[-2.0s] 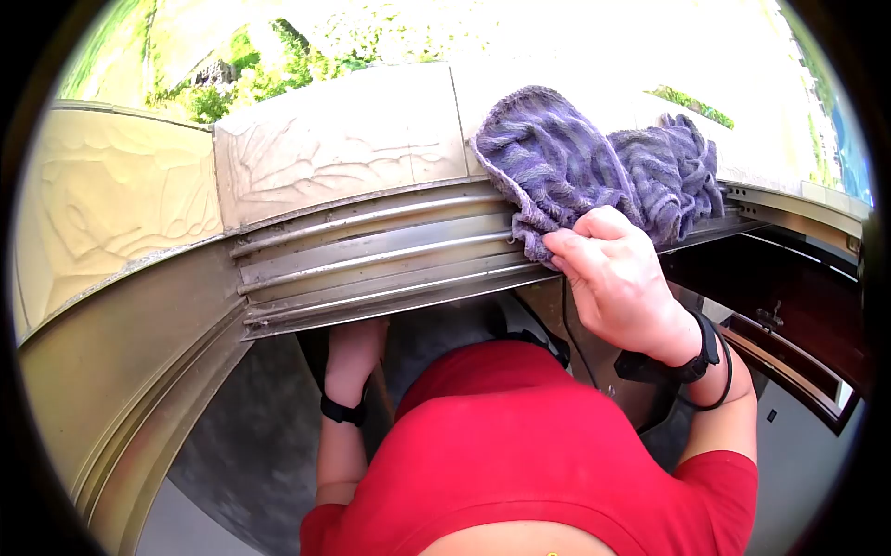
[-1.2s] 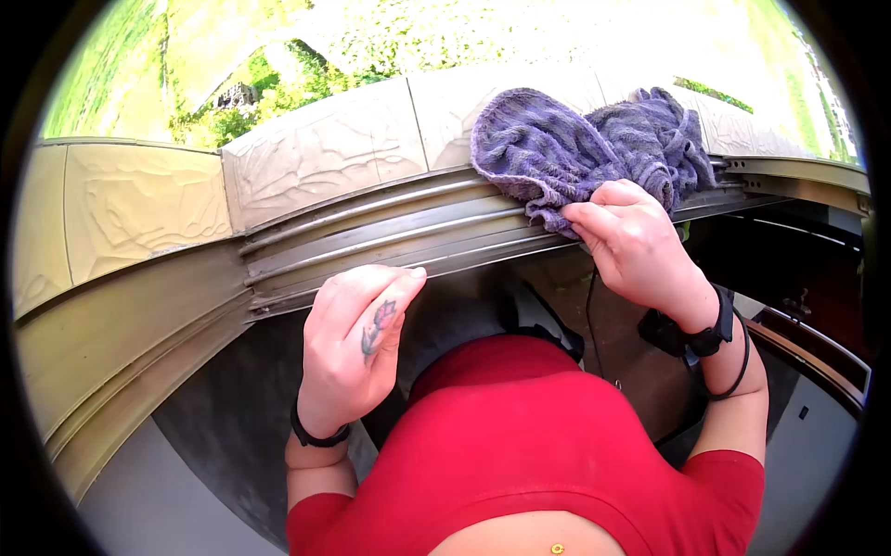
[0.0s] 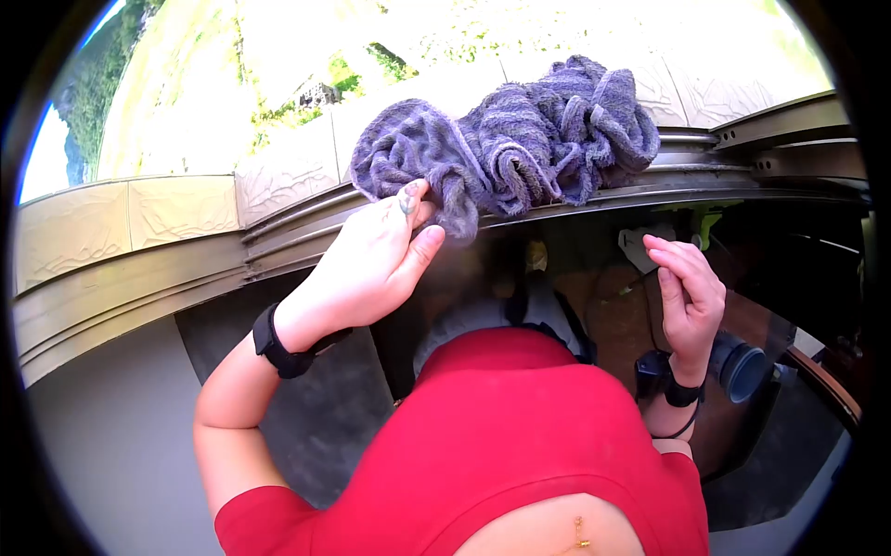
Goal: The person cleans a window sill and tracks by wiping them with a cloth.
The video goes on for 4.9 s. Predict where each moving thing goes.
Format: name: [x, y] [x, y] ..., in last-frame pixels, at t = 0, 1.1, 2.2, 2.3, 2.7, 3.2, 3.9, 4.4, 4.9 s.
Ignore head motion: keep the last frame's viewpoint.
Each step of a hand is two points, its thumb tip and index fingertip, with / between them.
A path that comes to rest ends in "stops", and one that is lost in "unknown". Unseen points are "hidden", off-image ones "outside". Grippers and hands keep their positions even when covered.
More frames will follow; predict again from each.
purple striped cloth: [508, 143] [528, 154] [682, 128] [673, 125] [630, 132] [665, 127] [668, 132] [676, 135] [624, 135]
left hand: [433, 237]/[419, 195] [339, 259]/[326, 240] [684, 150]/[647, 157] [683, 179]/[636, 140] [513, 177]/[486, 177] [642, 185]/[614, 161] [622, 191]/[614, 178] [654, 192]/[609, 191] [499, 204]/[490, 191]
right hand: [658, 265]/[653, 252] [636, 249]/[630, 239] [683, 274]/[680, 266] [681, 274]/[679, 267] [675, 275]/[672, 267] [687, 268]/[684, 259] [687, 276]/[685, 267] [684, 287]/[682, 279] unknown

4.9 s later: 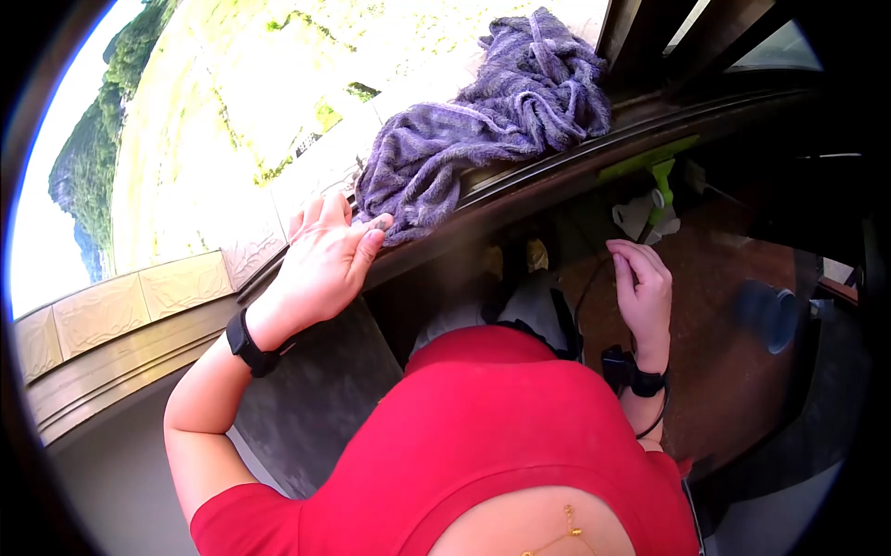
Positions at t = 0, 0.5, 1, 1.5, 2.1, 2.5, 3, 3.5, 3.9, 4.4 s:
purple striped cloth: [487, 122] [486, 120] [530, 87] [524, 98] [469, 128] [472, 134] [426, 153] [452, 149] [472, 160] [467, 163]
left hand: [374, 232]/[380, 220] [390, 234]/[375, 241] [499, 192]/[491, 167] [485, 203]/[487, 171] [385, 266]/[391, 218] [361, 286]/[343, 227] [355, 287]/[325, 234] [254, 477]/[184, 331] outside/[245, 517] [206, 377]/[198, 263]

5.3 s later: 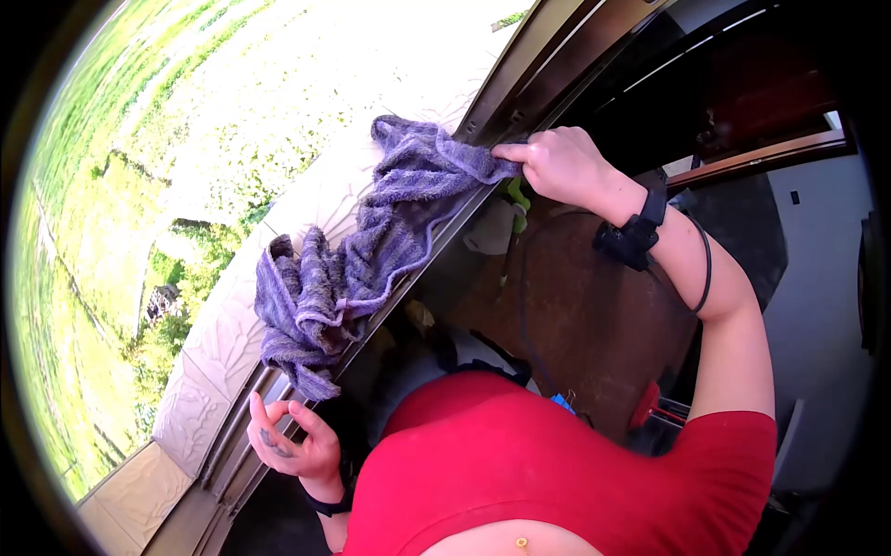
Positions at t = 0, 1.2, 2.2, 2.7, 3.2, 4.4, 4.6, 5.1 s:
purple striped cloth: [369, 247] [354, 252] [359, 247] [369, 245] [367, 243] [334, 266] [341, 262] [354, 254]
left hand: [287, 402]/[249, 391] [308, 391]/[294, 374] [309, 394]/[302, 372] stops
right hand: [531, 160]/[503, 153] [465, 231]/[457, 221] [474, 228]/[479, 232] [535, 142]/[514, 133] [545, 145]/[524, 137] [429, 315]/[433, 306] [481, 234]/[461, 223] [516, 175]/[515, 168]

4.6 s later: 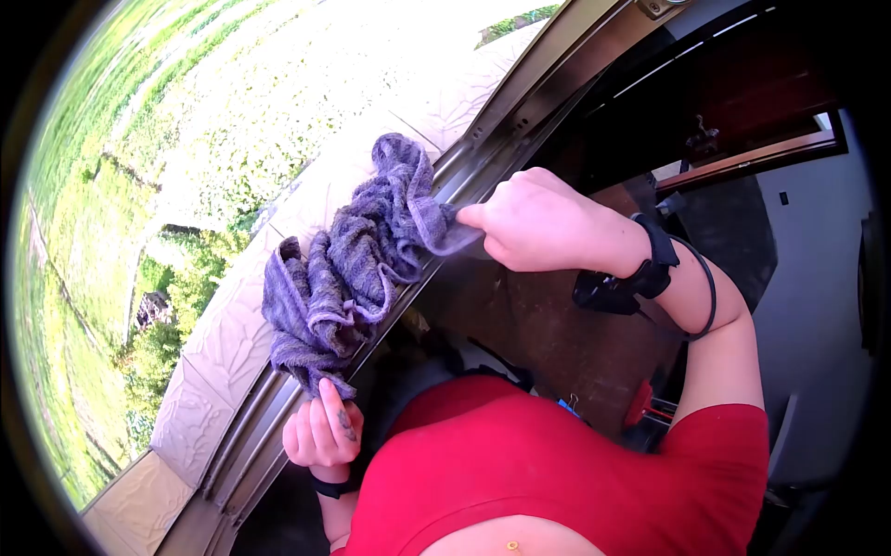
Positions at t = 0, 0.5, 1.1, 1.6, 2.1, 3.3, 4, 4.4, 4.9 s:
purple striped cloth: [356, 261] [368, 254] [366, 251] [364, 258] [368, 257] [361, 260] [370, 263] [353, 275] [321, 300]
left hand: [329, 400]/[319, 376] [327, 400]/[316, 377] [331, 399]/[317, 377] [336, 401]/[320, 380] [342, 402]/[323, 381] [334, 392]/[312, 373] [296, 401]/[281, 382] [316, 402]/[289, 388] [316, 396]/[301, 377]
right hand: [495, 234]/[474, 223] [522, 179]/[521, 172] [519, 202]/[508, 191] [489, 236]/[495, 229] [530, 177]/[523, 159] [456, 259]/[464, 254] [493, 217]/[482, 196] [472, 231]/[457, 219] [387, 360]/[392, 341]

